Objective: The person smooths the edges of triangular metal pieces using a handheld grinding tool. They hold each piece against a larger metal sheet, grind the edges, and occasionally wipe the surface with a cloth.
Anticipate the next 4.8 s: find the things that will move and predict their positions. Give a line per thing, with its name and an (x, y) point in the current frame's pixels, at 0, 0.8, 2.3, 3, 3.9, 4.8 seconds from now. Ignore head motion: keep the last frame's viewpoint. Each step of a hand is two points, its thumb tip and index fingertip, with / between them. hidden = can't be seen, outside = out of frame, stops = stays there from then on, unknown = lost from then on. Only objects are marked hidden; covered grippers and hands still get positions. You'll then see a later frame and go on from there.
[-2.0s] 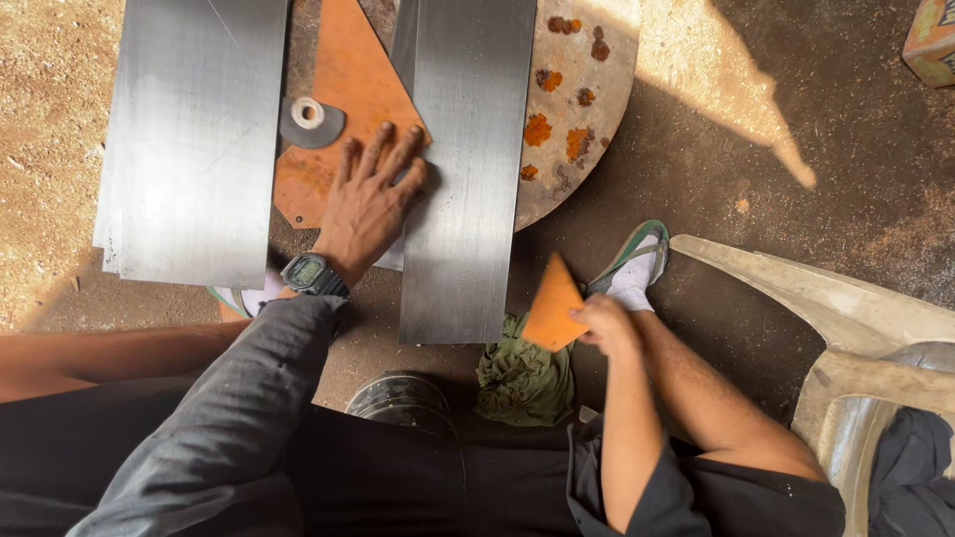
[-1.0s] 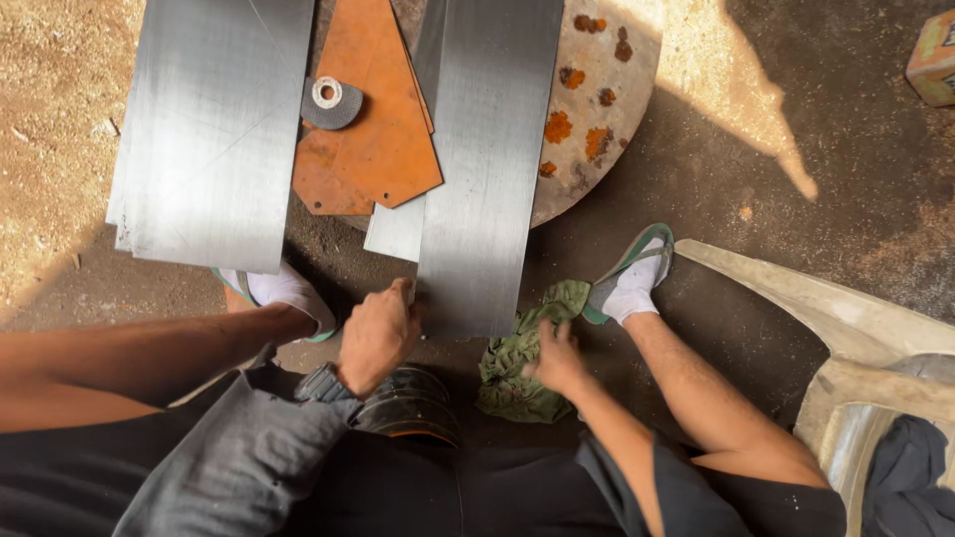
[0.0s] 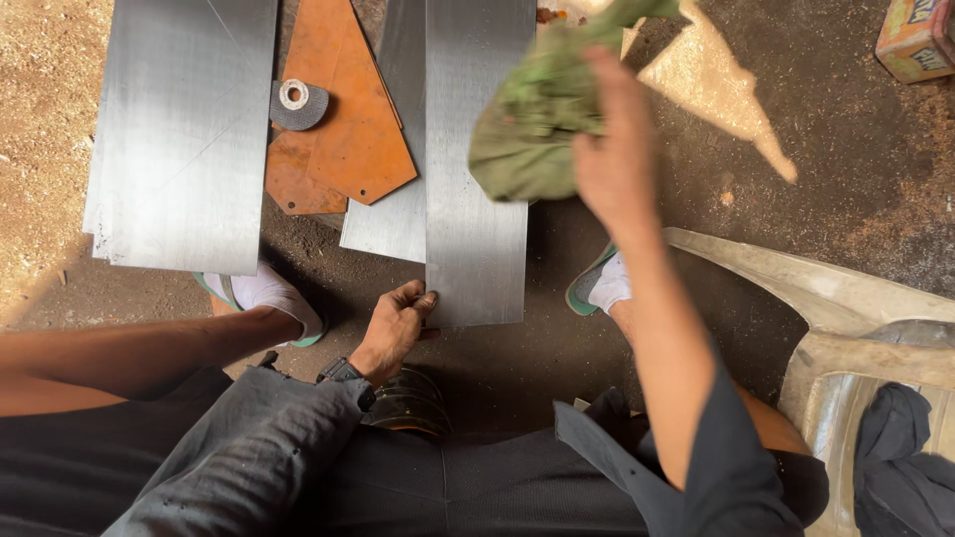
green cloth rag: (545, 116) (470, 354) outside (466, 302) (511, 327) (511, 327)
long narrow steel sheet: (477, 134) (478, 139) (488, 152) (469, 110) (459, 108) (473, 104)
left hand: (437, 290)/(442, 301) (422, 293)/(440, 294) (445, 372)/(445, 352) (408, 278)/(428, 307) (415, 261)/(403, 251) (729, 502)/(752, 427)
right hand: (584, 129)/(588, 43) (506, 412)/(489, 379) outside (465, 335)/(437, 305) (493, 310)/(490, 301) (512, 259)/(511, 263)

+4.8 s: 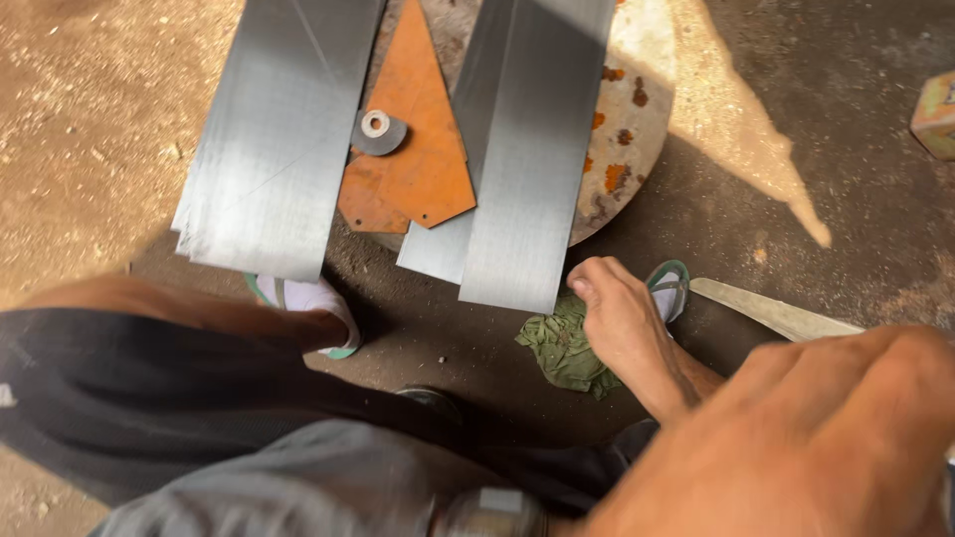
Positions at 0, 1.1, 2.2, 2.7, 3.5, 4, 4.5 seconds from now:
small orange kite-shaped metal template: (430, 167) (441, 194) (478, 228) (490, 242) (497, 238) stops
worn gray grinding disc: (378, 130) (403, 193) (525, 230) hidden hidden hidden hidden
left hand: (843, 461)/(864, 391) (413, 236)/(422, 209) (449, 247)/(464, 223) (444, 254)/(464, 226) (452, 268)/(466, 234) stops
right hand: (574, 277)/(570, 282) (444, 177)/(455, 149) (514, 239)/(533, 212) (530, 306)/(543, 262) (522, 294)/(536, 250) stops

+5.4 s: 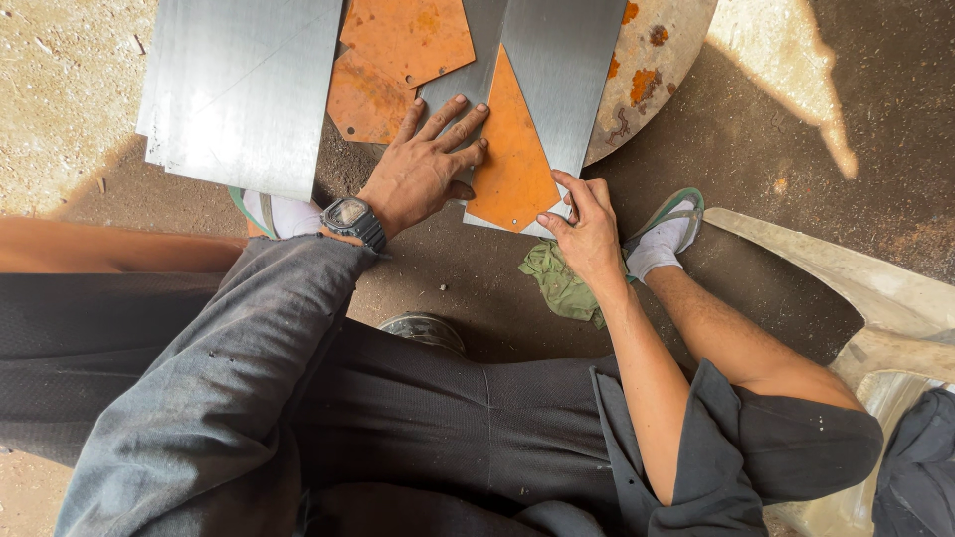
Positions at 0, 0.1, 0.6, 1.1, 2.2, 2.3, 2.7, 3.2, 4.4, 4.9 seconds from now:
worn gray grinding disc: hidden hidden hidden hidden hidden (574, 201) (579, 208) (494, 237) (472, 228) (592, 221)
left hand: (465, 198)/(481, 155) (465, 200)/(480, 157) (465, 200)/(480, 156) (465, 200)/(479, 157) (479, 190)/(494, 148) (478, 178)/(497, 146) (479, 204)/(512, 154) (474, 191)/(508, 151) (471, 194)/(503, 141) (475, 175)/(504, 149)
right hand: (535, 223)/(552, 173) (535, 223)/(551, 173) (536, 223)/(551, 174) (536, 221)/(553, 173) (544, 217)/(556, 170) (565, 209)/(576, 170) (568, 230)/(566, 221) (521, 254)/(519, 245) (503, 240)/(495, 234) (578, 239)/(607, 205)

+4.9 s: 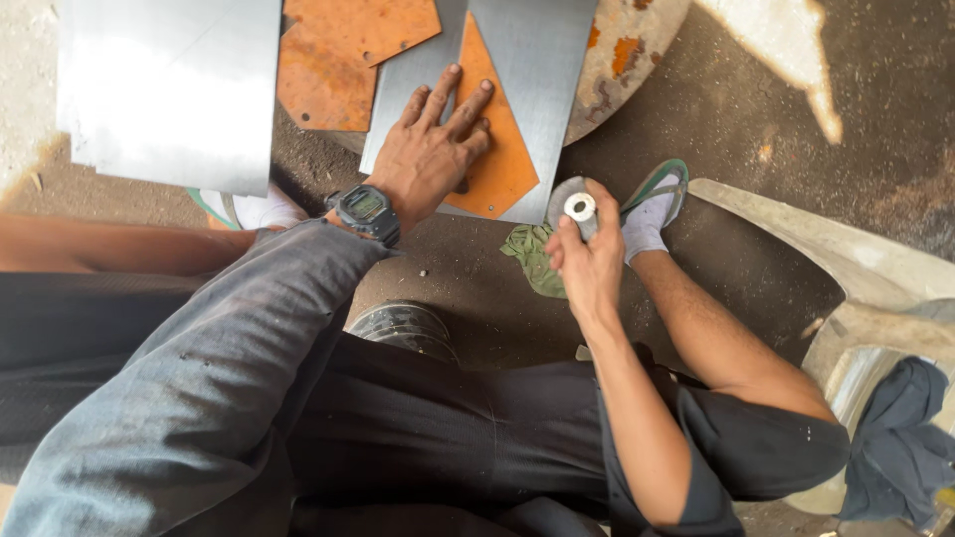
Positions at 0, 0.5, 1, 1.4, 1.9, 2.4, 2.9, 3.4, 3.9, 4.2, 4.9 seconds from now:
small orange kite-shaped metal template: (492, 139) (492, 137) (493, 138) (492, 139) (487, 142) (484, 136) (480, 134) (478, 135) (485, 134) (486, 138) (464, 217)
worn gray grinding disc: (576, 206) (555, 196) (534, 228) (545, 203) (556, 169) (534, 155) (482, 35) (463, 1) (531, 151) (595, 210) (531, 259)
long narrow steel sheet: (530, 54) (530, 54) (530, 54) (530, 54) (530, 54) (530, 54) (530, 54) (530, 54) (530, 54) (530, 54) (551, 56)
left hand: (452, 159)/(482, 131) (452, 175)/(481, 130) (452, 177)/(477, 133) (447, 161)/(483, 127) (443, 163)/(472, 134) (446, 159)/(474, 134) (451, 158)/(466, 136) (451, 157)/(464, 137) (451, 160)/(469, 130) (443, 160)/(474, 127) (432, 243)/(464, 205)
right hand: (562, 226)/(590, 188) (534, 199)/(566, 176) (514, 235)/(539, 207) (524, 208)/(554, 187) (553, 185)/(568, 182) (535, 173)/(548, 179) (485, 56)/(499, 63) (469, 26)/(477, 33) (533, 164)/(541, 167) (581, 224)/(595, 206) (516, 259)/(515, 273)

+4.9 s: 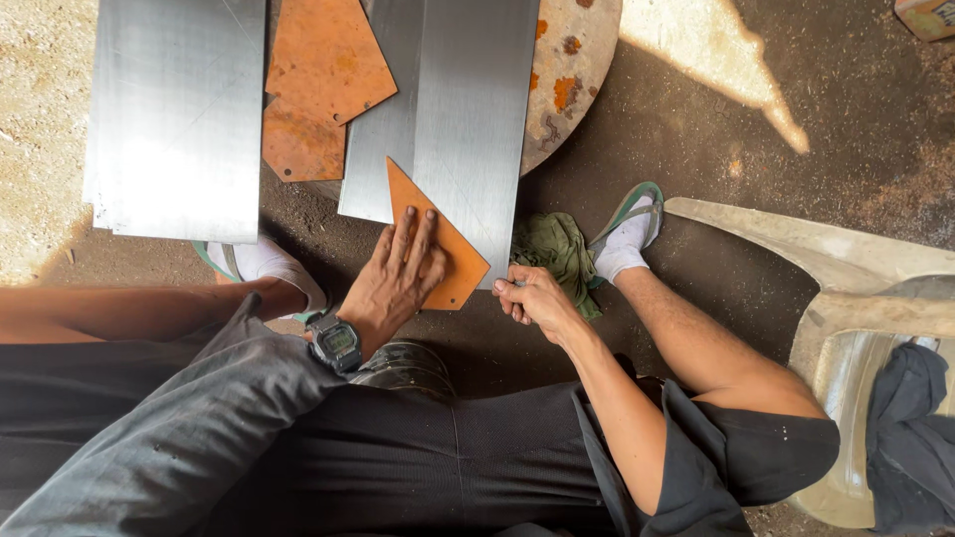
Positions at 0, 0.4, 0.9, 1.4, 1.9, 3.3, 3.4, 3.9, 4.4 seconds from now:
small orange kite-shaped metal template: (439, 249) (429, 185) (482, 145) (487, 158) stops
worn gray grinding disc: (510, 282) (555, 249) (546, 226) (537, 232) stops
left hand: (412, 275)/(437, 238) (437, 237)/(466, 222) (445, 127)/(445, 113) (442, 153)/(459, 124) (444, 154)/(450, 143) stops
right hand: (497, 284)/(497, 296) (537, 270)/(533, 264) (506, 260)/(516, 238) (504, 261)/(513, 255) stops

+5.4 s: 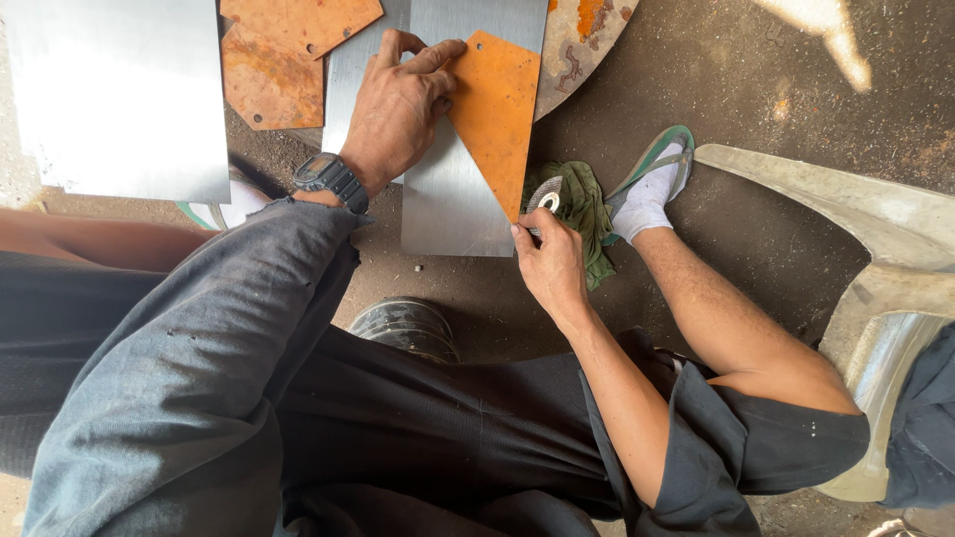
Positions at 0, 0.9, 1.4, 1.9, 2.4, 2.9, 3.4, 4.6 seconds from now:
small orange kite-shaped metal template: (495, 109) (499, 111) (496, 109) (498, 113) (496, 110) (497, 109) (495, 109) (480, 121)
worn gray grinding disc: (546, 198) (545, 199) (543, 199) (547, 202) (559, 209) (522, 233) (513, 227) (456, 78)
left hand: (444, 98)/(455, 89) (488, 152)/(450, 108) (473, 149)/(469, 136) (470, 161)/(470, 140) (475, 148)/(492, 97) (477, 148)/(486, 115) (476, 149)/(485, 114) (485, 149)/(480, 109)
right hand: (514, 228)/(518, 224) (514, 227)/(518, 224) (512, 225)/(520, 223) (516, 229)/(521, 223) (556, 232)/(577, 188) (531, 250)/(541, 253) (527, 245)/(530, 244) (489, 71)/(471, 60)

